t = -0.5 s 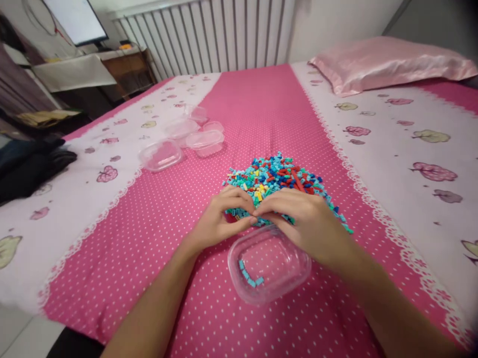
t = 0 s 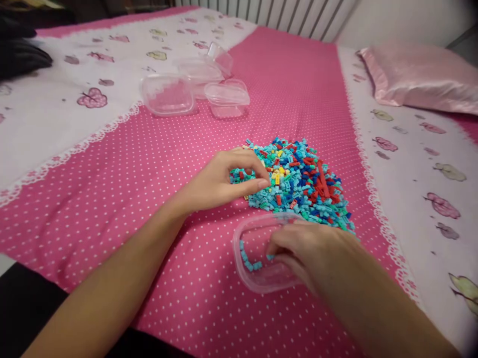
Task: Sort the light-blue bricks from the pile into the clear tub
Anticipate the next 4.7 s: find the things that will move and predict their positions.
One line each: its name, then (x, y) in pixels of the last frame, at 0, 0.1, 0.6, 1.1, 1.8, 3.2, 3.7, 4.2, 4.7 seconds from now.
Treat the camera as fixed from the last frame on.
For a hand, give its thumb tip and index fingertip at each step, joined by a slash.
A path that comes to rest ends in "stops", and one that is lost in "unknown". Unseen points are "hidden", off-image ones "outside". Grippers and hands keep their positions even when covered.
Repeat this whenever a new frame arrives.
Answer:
small light-blue brick: (270, 258) (268, 263) (268, 263) (264, 266) (262, 266) (269, 267) stops
left hand: (272, 185)/(267, 189) (272, 183)/(268, 188) (271, 180)/(267, 184) (272, 178)/(267, 183) (271, 179)/(267, 183) (261, 194)/(259, 199) stops
right hand: (281, 252)/(280, 266) (280, 253)/(281, 271) (277, 250)/(272, 266) (277, 261)/(271, 273) (270, 260)/(266, 271) (289, 243)/(280, 257) (290, 260)/(279, 273) (289, 263)/(283, 275) (288, 261)/(284, 273)

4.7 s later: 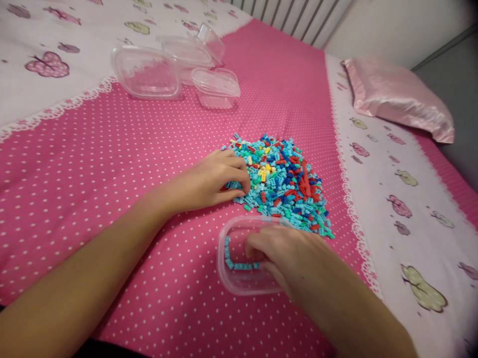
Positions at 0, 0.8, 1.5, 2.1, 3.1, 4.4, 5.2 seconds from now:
left hand: (246, 192)/(245, 198) (247, 193)/(245, 198) (246, 193)/(245, 198) (245, 207)/(241, 203) (255, 206)/(251, 204) (256, 190)/(256, 192) (255, 189)/(255, 191)
right hand: (270, 260)/(265, 273) (271, 260)/(260, 269) (269, 255)/(263, 267) (277, 194)/(264, 196) (278, 193)/(266, 196) (278, 258)/(263, 269) (285, 260)/(272, 273)

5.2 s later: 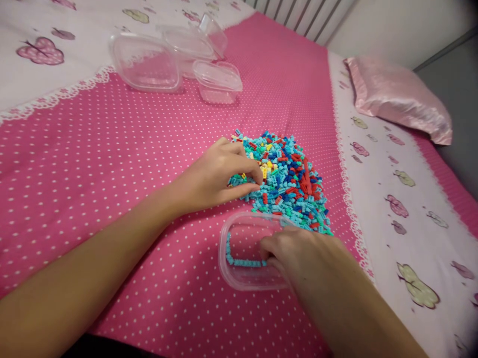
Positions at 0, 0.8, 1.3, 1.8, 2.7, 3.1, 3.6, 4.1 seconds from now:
left hand: (256, 186)/(257, 188) (256, 185)/(257, 187) (256, 186)/(257, 187) (276, 216)/(281, 183) (254, 289)/(257, 274) (247, 276)/(250, 289) (247, 279)/(248, 289) (248, 277)/(254, 284)
right hand: (284, 257)/(271, 269) (283, 260)/(269, 270) (280, 255)/(270, 269) (276, 213)/(264, 218) (277, 252)/(277, 262) (276, 258)/(273, 263) (278, 251)/(278, 267) (280, 256)/(280, 269)

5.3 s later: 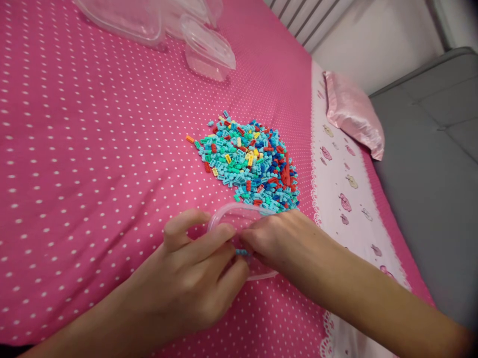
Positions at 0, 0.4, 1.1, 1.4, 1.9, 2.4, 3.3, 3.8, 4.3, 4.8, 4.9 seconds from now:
left hand: (237, 263)/(233, 273) (237, 260)/(233, 274) (240, 259)/(236, 270) (266, 299)/(251, 241) (253, 95)/(239, 105) (250, 112)/(244, 122) (223, 221)/(214, 210) (223, 222)/(213, 216) (224, 221)/(214, 215) (224, 225)/(216, 213) (225, 225)/(217, 213)
right hand: (261, 244)/(259, 257) (261, 240)/(259, 254) (269, 238)/(265, 253) (306, 161)/(306, 156) (248, 166)/(232, 167) (220, 179)/(217, 181) (262, 238)/(258, 245) (253, 239)/(261, 249) (252, 239)/(257, 249) (255, 240)/(253, 248) (256, 239)/(252, 248)

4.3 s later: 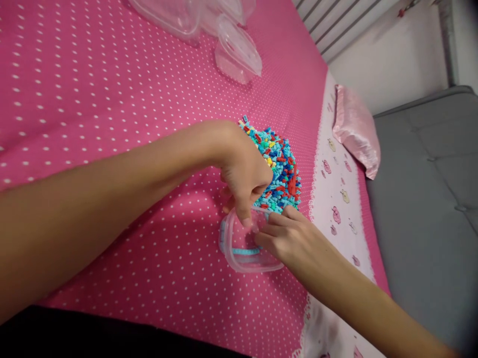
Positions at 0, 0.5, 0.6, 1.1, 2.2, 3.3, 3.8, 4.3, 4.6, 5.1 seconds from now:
left hand: (239, 220)/(232, 213) (239, 223)/(234, 212) (239, 223)/(234, 211) (254, 195)/(236, 193) (217, 149)/(217, 157) (275, 201)/(281, 204) (277, 226)/(274, 223) (277, 231)/(275, 231) (288, 227)/(274, 230) (289, 229)/(275, 229)
right hand: (257, 237)/(261, 247) (260, 239)/(258, 246) (261, 238)/(258, 245) (305, 190)/(301, 191) (330, 176)/(325, 172) (287, 207)/(295, 211) (311, 244)/(303, 219) (292, 258)/(291, 234) (290, 260)/(288, 235) (288, 250)/(299, 246)

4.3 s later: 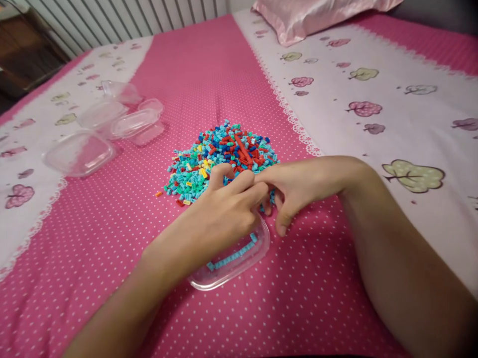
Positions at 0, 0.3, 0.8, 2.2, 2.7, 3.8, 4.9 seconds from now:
left hand: (254, 218)/(241, 226) (254, 211)/(239, 227) (256, 212)/(245, 222) (241, 242)/(239, 244) (240, 245)/(237, 244) unknown
right hand: (275, 239)/(262, 214) (272, 243)/(262, 216) (266, 234)/(271, 222) (269, 239)/(251, 224) (270, 237)/(247, 222) (271, 237)/(247, 222) (267, 245)/(245, 225)

